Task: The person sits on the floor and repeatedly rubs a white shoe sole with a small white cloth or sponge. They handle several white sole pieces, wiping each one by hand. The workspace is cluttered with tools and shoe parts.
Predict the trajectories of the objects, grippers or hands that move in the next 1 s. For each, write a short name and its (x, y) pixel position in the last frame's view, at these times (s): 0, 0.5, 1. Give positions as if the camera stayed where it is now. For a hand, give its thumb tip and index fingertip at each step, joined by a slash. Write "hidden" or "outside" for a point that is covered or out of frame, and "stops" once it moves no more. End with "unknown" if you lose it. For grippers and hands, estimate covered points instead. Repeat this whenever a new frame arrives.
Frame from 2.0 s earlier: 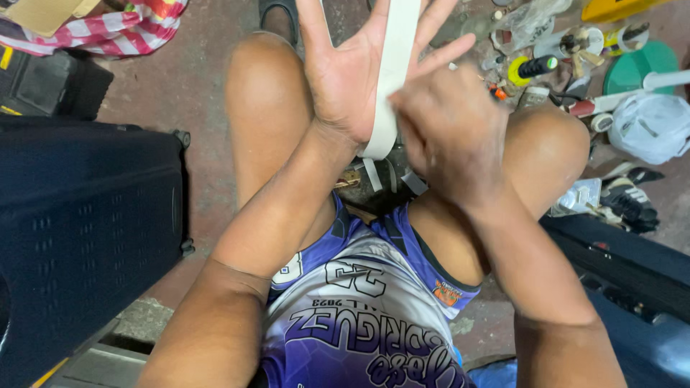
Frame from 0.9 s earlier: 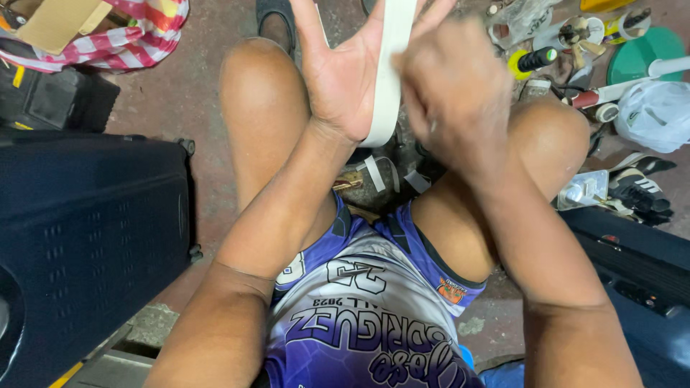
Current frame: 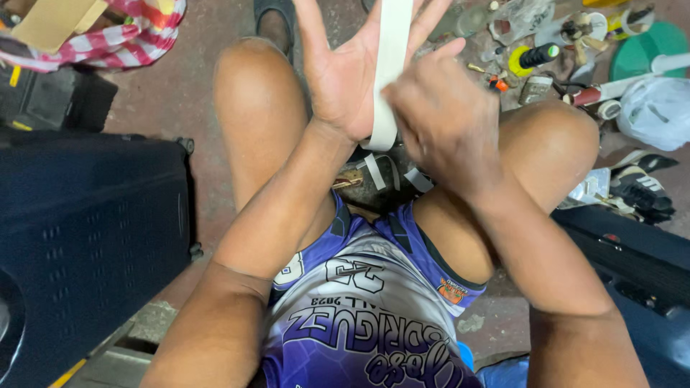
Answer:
white rubber sole strip: (391, 52) (410, 98) (394, 124)
small white cloth wad: (384, 95) (544, 79) hidden
left hand: (296, 12)/outside (381, 51)/(439, 59) (392, 90)/(403, 101)
right hand: (401, 102)/(397, 95) (555, 86)/(557, 82) (635, 141)/(633, 139)

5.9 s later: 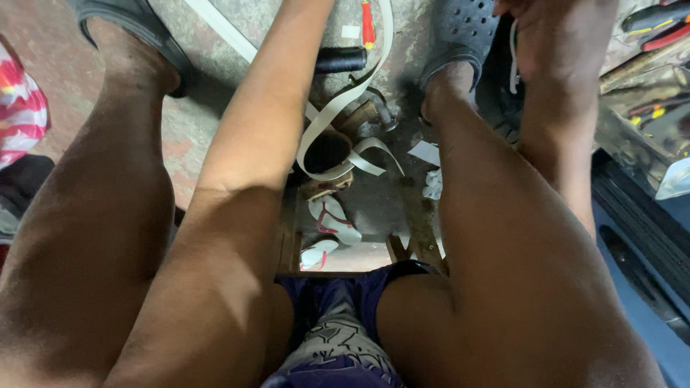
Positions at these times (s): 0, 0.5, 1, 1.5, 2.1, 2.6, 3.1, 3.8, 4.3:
white rubber sole strip: (345, 97) (345, 97) (345, 97) (338, 102) outside outside outside outside outside
small white cloth wad: hidden outside (542, 8) (605, 190) outside outside outside outside outside
right hand: outside outside (553, 13)/(562, 17) (607, 199)/(599, 198) outside outside outside outside outside

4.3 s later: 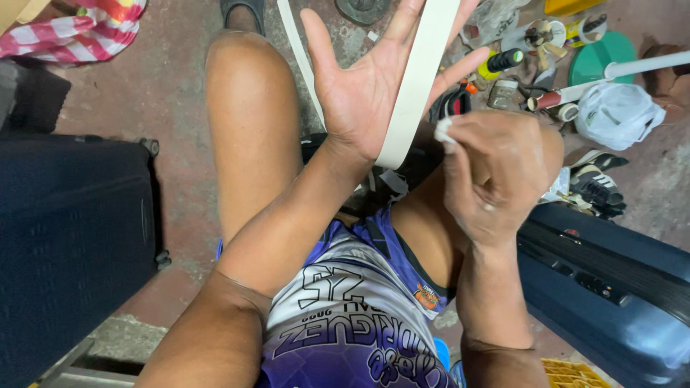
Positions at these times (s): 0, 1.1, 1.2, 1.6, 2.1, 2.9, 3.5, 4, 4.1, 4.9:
white rubber sole strip: (420, 67) (445, 74) (452, 74) (457, 73) (461, 74) (409, 67) (416, 73) (420, 78) (425, 81) (411, 75)
small white cloth wad: (443, 131) (422, 111) (446, 90) (426, 120) (443, 120) (412, 135) (393, 137) (413, 126) (433, 84) (423, 131)
left hand: (291, 12)/outside (323, 24)/(467, 4) (324, 29)/(467, 14) (329, 29)/(465, 11) (330, 37)/(460, 6) (337, 25)/outside (332, 16)/outside (334, 19)/outside (341, 30)/(470, 27) (376, 37)/(439, 22)
right hand: (449, 136)/(455, 134) (430, 115)/(435, 105) (455, 101)/(459, 88) (434, 124)/(439, 115) (441, 125)/(447, 119) (420, 135)/(425, 127) (405, 143)/(403, 130) (419, 128)/(428, 126) (438, 92)/(443, 87) (423, 142)/(427, 136)

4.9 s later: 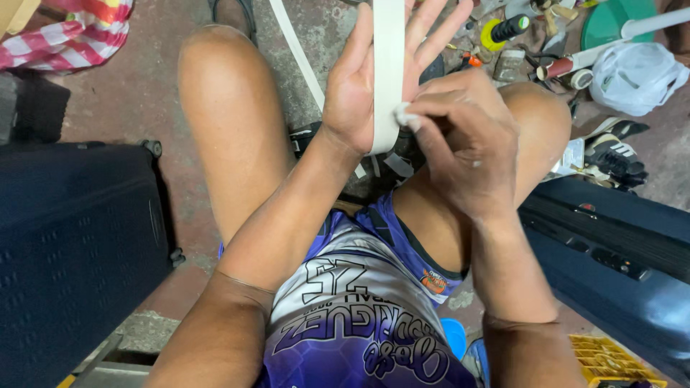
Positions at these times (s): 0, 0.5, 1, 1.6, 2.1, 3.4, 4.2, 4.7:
white rubber sole strip: (389, 56) (379, 59) (389, 63) (393, 72) (401, 72) (391, 62) (402, 70) (393, 75)
small white cloth wad: (404, 114) (384, 140) (385, 119) (395, 52) (415, 33) (384, 100) (408, 22) (407, 23)
left hand: (351, 19)/outside (343, 5)/outside (363, 11)/outside (374, 19)/(433, 12) (382, 36)/(430, 25) (370, 34)/(408, 6) (366, 15)/outside (349, 18)/outside
right hand: (406, 126)/(408, 119) (387, 141)/(388, 135) (388, 122)/(393, 112) (404, 73)/(408, 63) (434, 56)/(437, 46) (396, 100)/(400, 94) (434, 45)/(433, 37) (406, 25)/(411, 20)

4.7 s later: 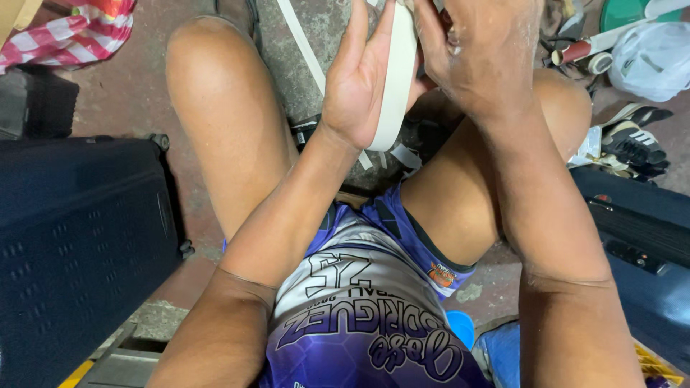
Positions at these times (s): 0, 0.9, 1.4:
white rubber sole strip: (401, 63) (410, 65) (418, 57)
left hand: (355, 3)/outside outside (348, 7)/outside
right hand: (415, 9)/(420, 3) (427, 42)/(428, 29) unknown

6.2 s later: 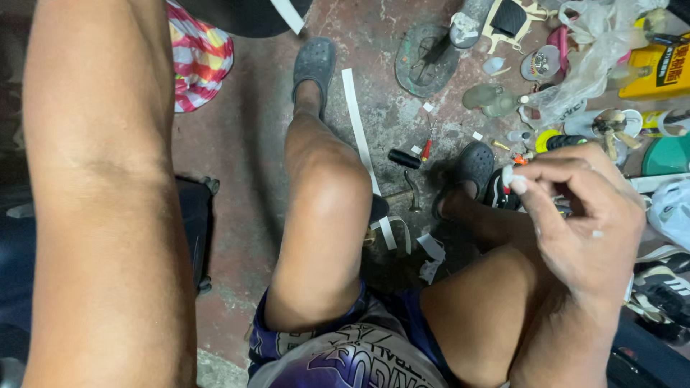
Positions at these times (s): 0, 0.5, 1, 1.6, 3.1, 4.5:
white rubber sole strip: hidden (239, 12) hidden hidden (223, 16) (223, 16)
white rubber sole strip: (363, 151) (363, 151) (363, 151) (363, 151) (457, 145) (370, 47)
small white cloth wad: (511, 178) (537, 216) (541, 193) (551, 149) (453, 175) (361, 195)
right hand: (522, 179)/(526, 170) (541, 211)/(542, 198) (553, 225)/(555, 209) (545, 178)/(546, 164) (456, 177)/(460, 169) (366, 196)/(370, 190)

